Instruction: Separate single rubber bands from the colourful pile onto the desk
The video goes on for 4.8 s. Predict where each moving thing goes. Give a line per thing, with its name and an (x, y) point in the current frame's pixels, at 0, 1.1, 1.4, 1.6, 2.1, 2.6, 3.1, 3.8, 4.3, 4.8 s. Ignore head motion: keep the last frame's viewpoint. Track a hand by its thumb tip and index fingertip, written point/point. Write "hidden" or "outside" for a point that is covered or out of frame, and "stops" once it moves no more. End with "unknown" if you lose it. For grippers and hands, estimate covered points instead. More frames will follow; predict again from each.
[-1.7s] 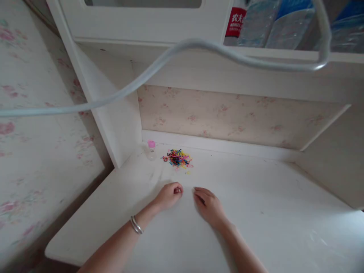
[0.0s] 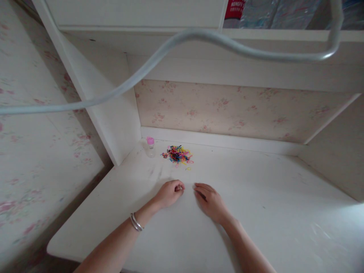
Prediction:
pile of colourful rubber bands: (178, 155) (178, 155) (178, 155) (181, 153) (178, 153) (177, 157) (181, 164) (183, 171) (181, 175) (182, 178)
left hand: (182, 192)/(184, 191) (181, 191)/(184, 191) (176, 173)/(177, 167) (176, 155)/(174, 150) unknown
right hand: (198, 192)/(192, 189) (198, 192)/(192, 189) (195, 189)/(193, 178) (184, 177)/(191, 161) (179, 151)/(179, 146) (180, 149)/(176, 152) (187, 149)/(183, 151) (186, 162)/(182, 167) (181, 203)/(181, 179) (198, 179)/(195, 171)

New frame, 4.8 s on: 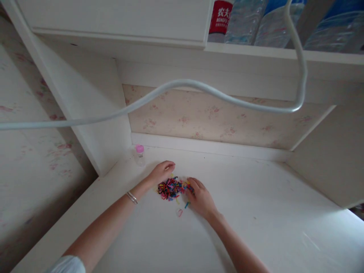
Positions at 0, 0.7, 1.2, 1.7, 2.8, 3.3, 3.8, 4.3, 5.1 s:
pile of colourful rubber bands: (172, 189) (183, 191) (182, 190) stops
small clear bottle with pink cap: (140, 155) (140, 155) (140, 155) (140, 154) (159, 160) stops
left hand: (176, 169)/(177, 167) (183, 183)/(188, 176) (142, 165)/(141, 161) (150, 160)/(141, 151) (163, 170)/(159, 160) (150, 179)/(150, 175) (170, 205)/(168, 203) (167, 203)/(166, 203) (167, 201)/(167, 203)
right hand: (188, 190)/(186, 180) (192, 189)/(185, 183) (207, 203)/(203, 200) (176, 200)/(179, 183) (200, 202)/(196, 203) (200, 208)/(196, 208) (197, 213)/(194, 211) stops

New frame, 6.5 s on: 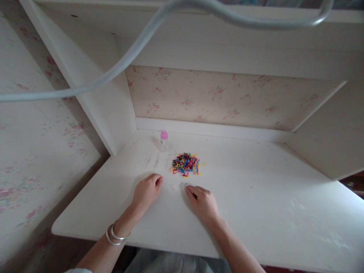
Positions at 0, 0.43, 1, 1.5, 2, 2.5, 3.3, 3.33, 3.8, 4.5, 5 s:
red rubber band: (175, 173) (175, 173) (176, 172) (175, 171) (168, 167) (160, 180) (160, 182) stops
black rubber band: hidden hidden hidden hidden hidden hidden hidden hidden (196, 167) (210, 185) (205, 187)
left hand: (161, 179)/(162, 181) (163, 181)/(164, 183) (175, 173)/(173, 175) (173, 171)/(173, 172) (167, 168)/(168, 169) (159, 181)/(157, 187) (157, 183)/(155, 188) (157, 184)/(155, 188) (157, 183)/(156, 187) (158, 183)/(156, 187) (159, 185)/(157, 188)
right hand: (189, 189)/(185, 190) (187, 191)/(185, 194) (193, 189)/(191, 197) (195, 189)/(192, 195) (195, 189)/(193, 197) (196, 186)/(193, 189) (192, 168)/(192, 169) (192, 168)/(192, 170) (197, 167)/(195, 169) (212, 187)/(210, 189) (210, 190)/(209, 189)

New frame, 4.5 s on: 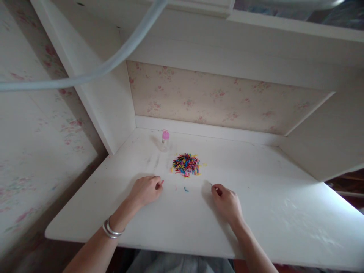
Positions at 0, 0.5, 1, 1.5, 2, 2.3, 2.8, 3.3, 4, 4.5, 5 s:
yellow rubber band: hidden hidden hidden hidden hidden hidden (198, 175) (198, 175) (205, 174) (217, 181) (225, 188)
left hand: (160, 184)/(158, 188) (161, 185)/(159, 189) (162, 183)/(160, 188) (176, 190)/(175, 194) (168, 180)/(166, 183) (162, 182)/(158, 186) (161, 183)/(160, 187) (157, 177)/(156, 180) stops
right hand: (214, 188)/(211, 190) (211, 190)/(210, 189) (194, 192)/(193, 190) (195, 189)/(194, 194) (210, 186)/(207, 185) (211, 190)/(208, 190) (210, 189)/(208, 192) (208, 180)/(205, 179) (210, 177)/(207, 179) (221, 183)/(217, 185) (229, 191)/(225, 192)

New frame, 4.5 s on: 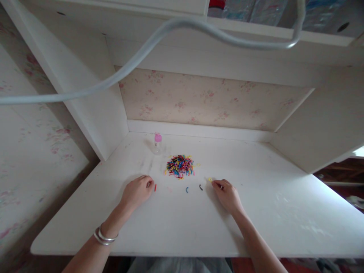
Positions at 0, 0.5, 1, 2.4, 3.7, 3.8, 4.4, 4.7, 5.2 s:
yellow rubber band: (210, 180) (218, 187) stops
red rubber band: hidden hidden hidden (175, 169) (155, 186) (156, 186) (150, 183) stops
pink rubber band: hidden hidden hidden hidden (195, 174) (196, 174) (186, 178) (169, 189) (167, 190)
left hand: (151, 182)/(151, 186) (151, 182)/(151, 186) (159, 182)/(159, 186) (174, 169)/(174, 171) (157, 187)/(153, 190) (157, 187)/(153, 190) (149, 184)/(147, 188) stops
right hand: (214, 182)/(211, 185) (222, 190)/(219, 191) (224, 192)/(221, 192) (226, 192)/(223, 194) (201, 177)/(198, 180) (199, 176)/(197, 178) (189, 180)/(187, 186) (171, 189)/(171, 196) (170, 190)/(172, 194)

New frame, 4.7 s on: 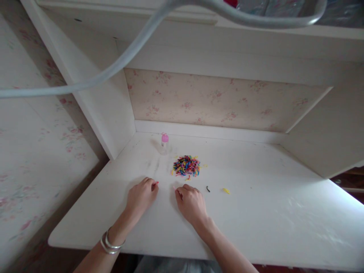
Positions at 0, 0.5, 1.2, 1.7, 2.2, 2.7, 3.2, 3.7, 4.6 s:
left hand: (157, 184)/(154, 187) (157, 183)/(155, 185) (155, 183)/(155, 185) (167, 179)/(167, 179) (173, 173)/(171, 175) (169, 171)/(169, 171) (174, 190)/(174, 192) (179, 191)/(176, 186) (175, 188)/(175, 186)
right hand: (179, 190)/(178, 197) (177, 190)/(179, 194) (179, 189)/(179, 195) (215, 202)/(212, 211) (215, 205)/(212, 215) (215, 205)/(211, 215) stops

